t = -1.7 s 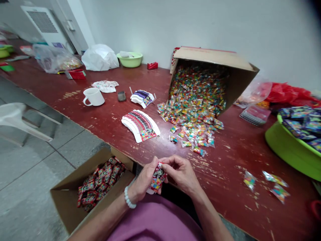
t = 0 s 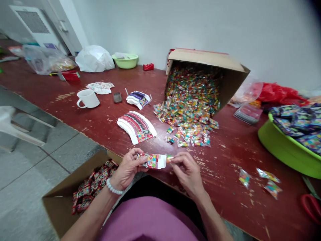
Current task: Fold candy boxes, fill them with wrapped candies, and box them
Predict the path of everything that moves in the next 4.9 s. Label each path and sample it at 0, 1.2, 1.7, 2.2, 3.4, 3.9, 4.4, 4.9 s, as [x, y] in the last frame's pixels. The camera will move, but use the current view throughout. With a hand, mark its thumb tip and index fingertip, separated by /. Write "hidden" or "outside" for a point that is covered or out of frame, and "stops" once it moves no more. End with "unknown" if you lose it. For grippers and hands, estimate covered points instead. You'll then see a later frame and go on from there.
red printed candy box: [152, 161] [156, 171] [153, 171] [151, 173] [150, 176] [152, 177] [149, 178] [138, 179]
left hand: [149, 158]/[142, 154] [160, 177]/[164, 163] [152, 155]/[162, 158] [153, 158]/[157, 160] [153, 158]/[160, 161] [153, 156]/[166, 161] [155, 160]/[161, 162] [140, 160]/[148, 161]
right hand: [174, 163]/[172, 164] [164, 173]/[158, 163] [162, 168]/[164, 157] [159, 167]/[159, 163] [159, 165]/[160, 158] [156, 167]/[155, 167] [149, 183]/[152, 168] [136, 190]/[138, 163]

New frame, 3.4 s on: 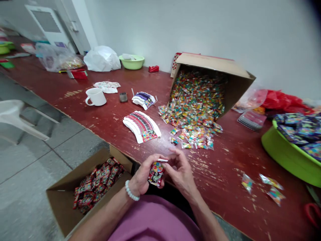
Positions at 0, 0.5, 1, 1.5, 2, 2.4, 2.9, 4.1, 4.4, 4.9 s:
red printed candy box: [156, 173] [158, 174] [155, 175] [144, 175] hidden hidden hidden hidden hidden hidden
red printed candy box: [149, 137] [149, 137] [149, 137] [149, 137] [149, 137] [149, 137] [148, 136] [154, 171] [162, 162] [160, 171]
left hand: [159, 156]/[166, 159] [159, 154]/[171, 160] [161, 158]/[166, 161] [147, 157]/[153, 159] [116, 140]/[115, 134] [150, 139]/[146, 132] [150, 137]/[145, 131] [167, 178]/[169, 175] [165, 169]/[163, 159] [161, 165]/[163, 158]
right hand: [165, 163]/[166, 156] [162, 165]/[161, 165] [155, 180]/[158, 166] [142, 186]/[145, 160] [156, 169]/[156, 159] [157, 167]/[154, 162] [157, 167]/[154, 163] [161, 167]/[156, 164] [167, 159]/[164, 159] [168, 159]/[167, 161]

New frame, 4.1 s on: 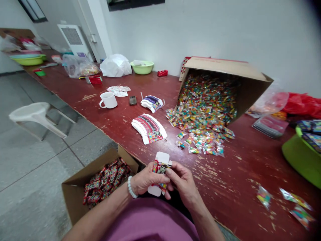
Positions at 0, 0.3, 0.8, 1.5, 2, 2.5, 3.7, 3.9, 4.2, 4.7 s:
red printed candy box: [160, 174] [168, 166] [165, 174] [161, 183] [163, 182] [159, 181] [165, 163] [167, 169] [175, 192] [169, 180]
clear packet of colorful candies: [194, 151] [194, 151] [194, 151] [194, 151] [194, 151] [194, 151] [189, 165] [183, 169] [184, 173] [181, 170]
left hand: [172, 182]/[174, 179] [171, 173]/[169, 163] [167, 169]/[169, 162] [164, 161]/[172, 167] [164, 160]/[177, 165] [164, 159]/[173, 162] [165, 157]/[157, 153] [166, 167]/[160, 159] [176, 202]/[181, 187] [173, 189]/[177, 176]
right hand: [167, 170]/[162, 167] [173, 163]/[170, 162] [174, 163]/[173, 164] [170, 169]/[167, 171] [169, 167]/[169, 171] [167, 173]/[163, 172] [196, 160]/[197, 158] [190, 162]/[190, 160] [188, 165]/[186, 162] [186, 165]/[188, 163]

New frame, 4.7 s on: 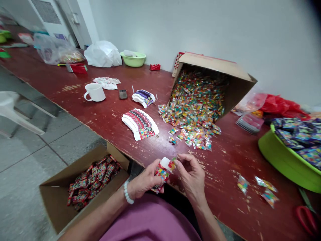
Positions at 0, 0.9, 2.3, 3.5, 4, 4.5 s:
red printed candy box: [160, 176] [155, 175] [152, 181] [135, 173] hidden hidden
left hand: [164, 184]/[168, 171] [160, 160]/[165, 165] [158, 165]/[168, 163] [136, 151]/[143, 153] [129, 144]/[127, 134] [134, 136]/[131, 130]
right hand: [177, 161]/[179, 158] [165, 168]/[165, 166] [159, 172]/[158, 170] [134, 184]/[136, 155] [149, 135]/[155, 128] [156, 131]/[155, 134]

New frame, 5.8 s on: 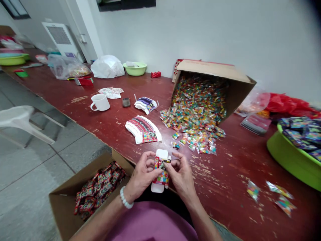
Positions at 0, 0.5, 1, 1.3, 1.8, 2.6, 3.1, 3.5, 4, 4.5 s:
red printed candy box: [160, 171] [160, 174] [159, 180] [159, 184] [160, 183] [156, 173] [152, 164] [162, 170] [167, 178] [160, 178]
clear packet of colorful candies: [176, 145] [176, 145] [176, 145] [176, 145] [176, 145] [175, 144] [175, 154] [175, 163] [174, 166] hidden
left hand: [164, 170]/[159, 157] [161, 171]/[161, 161] [162, 172]/[165, 171] [162, 169]/[161, 163] [162, 162]/[173, 168] [163, 170]/[163, 159] [155, 158]/[152, 151] [161, 172]/[158, 163] [171, 185]/[173, 173] [166, 169]/[171, 167]
right hand: [166, 163]/[169, 155] [167, 164]/[165, 162] [167, 168]/[168, 164] [167, 169]/[167, 171] [166, 168]/[164, 169] [175, 148]/[172, 143] unknown

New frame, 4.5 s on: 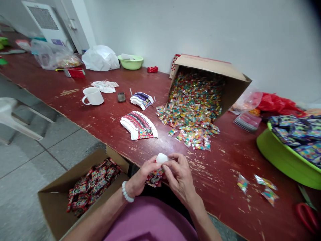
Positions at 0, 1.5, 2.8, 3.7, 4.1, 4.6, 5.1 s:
red printed candy box: [156, 174] [155, 180] [152, 179] [130, 178] hidden hidden hidden
left hand: [162, 165]/[167, 163] [158, 159]/[168, 172] [156, 162]/[165, 165] [129, 161]/[138, 160] [81, 157]/[84, 152] [143, 138]/[142, 129] [144, 134]/[142, 127]
right hand: [167, 166]/[162, 165] [159, 167]/[159, 169] [158, 169]/[158, 172] [136, 189]/[146, 155] [162, 163]/[166, 152] [162, 160]/[161, 157] [162, 160]/[160, 157]

